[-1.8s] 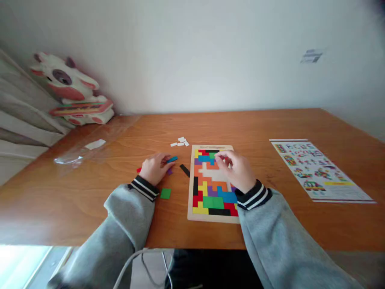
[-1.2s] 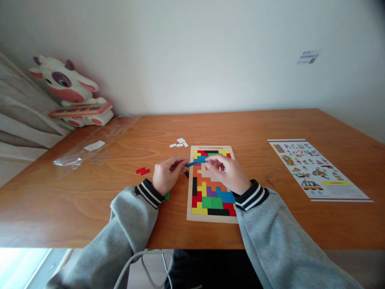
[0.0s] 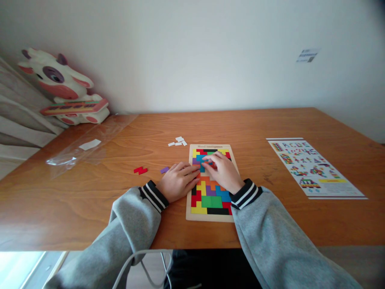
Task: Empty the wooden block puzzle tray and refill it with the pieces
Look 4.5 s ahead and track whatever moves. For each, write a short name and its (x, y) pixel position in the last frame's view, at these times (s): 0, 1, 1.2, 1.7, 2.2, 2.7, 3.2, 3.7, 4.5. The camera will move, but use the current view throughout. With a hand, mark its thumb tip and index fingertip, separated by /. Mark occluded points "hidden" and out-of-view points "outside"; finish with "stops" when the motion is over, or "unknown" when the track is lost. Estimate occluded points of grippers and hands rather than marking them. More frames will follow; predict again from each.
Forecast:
red zigzag puzzle piece: (141, 170) (143, 170) (144, 170) (148, 170) (154, 171) (160, 172) (159, 169) (160, 168) (161, 166)
black bar puzzle piece: (185, 171) (185, 171) (185, 171) (185, 171) (179, 171) (174, 171) stops
green square puzzle piece: (165, 194) (165, 194) (165, 194) (165, 194) (163, 187) (163, 180) stops
left hand: (199, 180)/(203, 174) (152, 161)/(150, 155) (148, 163)/(136, 167) (180, 173)/(188, 168) (175, 189)/(181, 167) (167, 186)/(169, 162) (155, 173)/(160, 166) (158, 169)/(164, 160) (164, 170)/(165, 166)
right hand: (204, 164)/(202, 161) (213, 156)/(211, 156) (214, 155)/(212, 155) (216, 155)/(214, 154) (234, 154)/(233, 154) (241, 158)/(240, 158) (241, 158)/(240, 160) (240, 159)/(239, 159) (235, 155)/(234, 157)

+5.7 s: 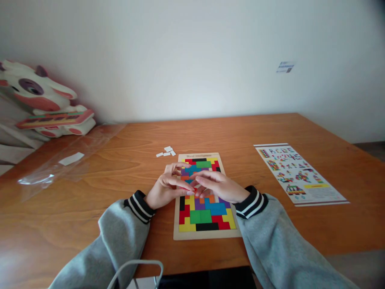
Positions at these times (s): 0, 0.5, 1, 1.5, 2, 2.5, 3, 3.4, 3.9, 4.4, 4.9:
red zigzag puzzle piece: (196, 189) (198, 182) (197, 189) (200, 181) (199, 178) (196, 183) stops
green square puzzle piece: (147, 200) (147, 200) (147, 200) (147, 200) (147, 200) (147, 200) (147, 200) (147, 200) (147, 200) (154, 200) (157, 195)
left hand: (193, 194)/(193, 191) (193, 187)/(195, 183) (194, 194)/(195, 192) (194, 187)/(194, 171) (193, 185)/(194, 178) (191, 183)/(193, 178) (193, 188)/(200, 184) (193, 190)/(198, 185) (158, 198)/(160, 177) (164, 196)/(161, 183) (157, 201)/(153, 189)
right hand: (196, 179)/(190, 180) (202, 182)/(204, 187) (201, 177)/(195, 175) (200, 182)/(195, 168) (199, 177)/(202, 173) (196, 182)/(197, 181) (203, 174)/(201, 175) (207, 174)/(205, 175) (221, 163)/(220, 163) stops

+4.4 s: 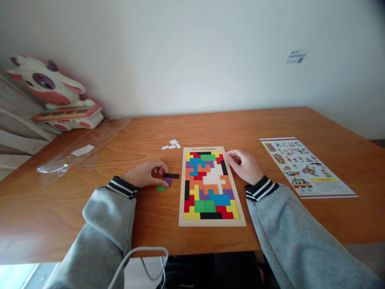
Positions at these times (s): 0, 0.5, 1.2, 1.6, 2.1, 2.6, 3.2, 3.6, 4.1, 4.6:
black bar puzzle piece: (171, 176) (171, 176) (171, 176) (171, 176) (171, 176) (174, 173) (176, 171) (174, 168) stops
left hand: (169, 185)/(166, 174) (162, 190)/(159, 179) (164, 187)/(159, 180) (164, 187)/(160, 179) (168, 181)/(163, 175) (174, 182)/(174, 174) (175, 179)/(175, 174) (173, 173)/(172, 169) (167, 168)/(166, 167) (168, 167)/(169, 168)
right hand: (227, 156)/(226, 156) (227, 156)/(226, 156) (219, 168)/(213, 165) (217, 172)/(206, 169) (224, 162)/(213, 160) stops

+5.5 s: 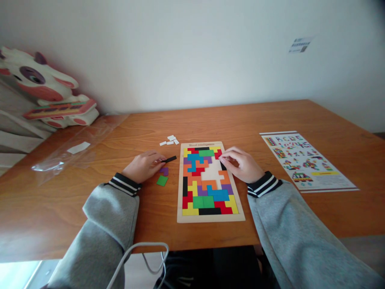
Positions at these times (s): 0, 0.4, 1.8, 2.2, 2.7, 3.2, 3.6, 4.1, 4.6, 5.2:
black bar puzzle piece: (169, 160) (170, 162) (174, 163) (174, 163) (174, 163) (174, 163) (174, 163) (174, 161) (173, 162) (185, 158)
purple puzzle piece: (164, 171) (164, 171) (164, 171) (166, 172) (168, 170) (169, 168) (170, 164) (174, 170) stops
left hand: (164, 162)/(166, 161) (163, 165)/(166, 162) (162, 186)/(164, 175) (167, 167)/(162, 166) (170, 173)/(171, 171) (170, 171)/(170, 169) (168, 167)/(170, 166) (167, 163)/(170, 159) (167, 163)/(172, 160) (177, 164)/(182, 162)

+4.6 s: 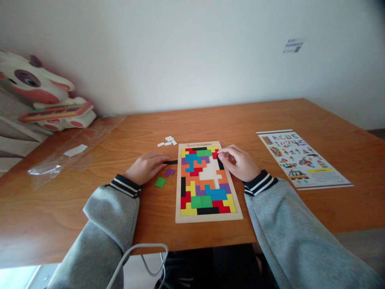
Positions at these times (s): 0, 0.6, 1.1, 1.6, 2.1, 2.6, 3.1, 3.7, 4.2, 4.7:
black bar puzzle piece: (170, 162) (181, 159) (207, 166) (213, 163) (211, 162) (212, 168) stops
left hand: (165, 164)/(169, 161) (175, 165)/(179, 163) (198, 178)/(203, 174) (198, 179)/(202, 174) (198, 179)/(203, 172) (199, 184)/(208, 175) (200, 184)/(206, 174) (200, 184)/(207, 174) (200, 185)/(207, 174) (199, 181)/(204, 172)
right hand: (220, 156)/(218, 155) (216, 161)/(214, 158) (214, 166)/(210, 165) (220, 164)/(213, 162) (218, 162)/(215, 161) (215, 168)/(213, 165) (213, 170)/(212, 166) (215, 172)/(216, 167) (216, 163)/(218, 166) (209, 173)/(214, 166)

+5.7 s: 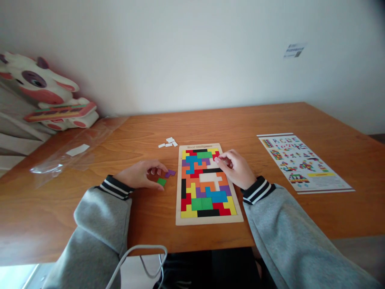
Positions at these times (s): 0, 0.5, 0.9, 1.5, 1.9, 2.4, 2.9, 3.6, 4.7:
purple puzzle piece: (170, 173) (171, 172) (170, 173) (200, 174) (201, 176) (210, 162) (207, 162) stops
left hand: (164, 189)/(166, 174) (170, 176)/(168, 169) (171, 177)/(167, 172) (194, 176)/(200, 174) (195, 177)/(200, 175) stops
right hand: (216, 159)/(218, 161) (221, 154)/(222, 156) (221, 154)/(222, 157) (206, 175)/(204, 169) (202, 183)/(201, 176) (215, 165)/(212, 164) (215, 164)/(211, 166) (215, 167)/(208, 157) (208, 172)/(205, 162)

